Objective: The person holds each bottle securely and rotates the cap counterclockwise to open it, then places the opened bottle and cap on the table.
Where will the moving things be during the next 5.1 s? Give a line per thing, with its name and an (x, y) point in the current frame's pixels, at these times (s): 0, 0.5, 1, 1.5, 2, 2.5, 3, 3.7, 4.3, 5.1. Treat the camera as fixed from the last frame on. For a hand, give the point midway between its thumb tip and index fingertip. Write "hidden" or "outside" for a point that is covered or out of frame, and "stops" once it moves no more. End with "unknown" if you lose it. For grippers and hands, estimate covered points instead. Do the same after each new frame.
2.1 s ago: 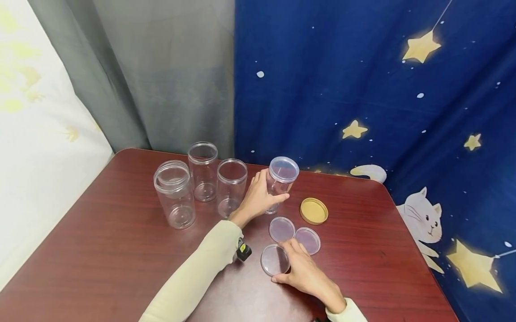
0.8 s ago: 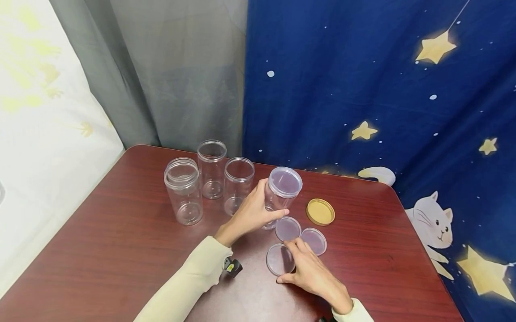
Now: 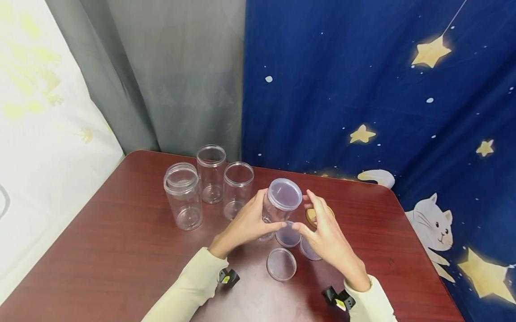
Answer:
clear plastic jar: (277, 211) (276, 214) (275, 215) (274, 216) (272, 219) stops
translucent plastic lid: (285, 193) (287, 198) (287, 200) (288, 200) (286, 203) (286, 209) (284, 209) stops
left hand: (274, 208) (274, 213) (274, 214) (275, 213) (274, 216) (274, 223) (272, 223) (272, 217) stops
right hand: (295, 208) (286, 202) (278, 200) (278, 201) (275, 205) (274, 212) (274, 211) (274, 202) (272, 206) (271, 205)

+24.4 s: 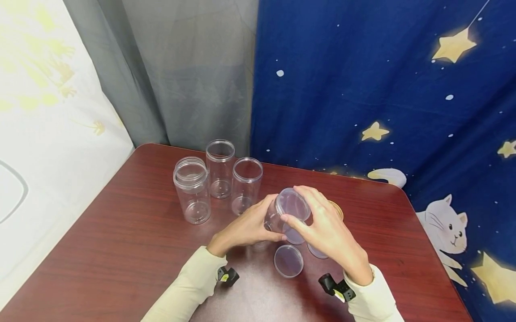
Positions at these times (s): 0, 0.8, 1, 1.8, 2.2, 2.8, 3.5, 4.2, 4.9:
clear plastic jar: (277, 219) (277, 219) (277, 219) (275, 219) (274, 218) (273, 218) (269, 217) (261, 217) (261, 217)
translucent plastic lid: (293, 204) (295, 203) (295, 203) (300, 203) (303, 204) (311, 203) (315, 199) (313, 196) (308, 194)
left hand: (281, 219) (281, 219) (280, 218) (279, 217) (279, 217) (276, 215) (268, 213) (260, 214) (260, 215)
right hand: (284, 203) (285, 203) (285, 203) (292, 200) (295, 204) (302, 202) (305, 195) (302, 193) (296, 192)

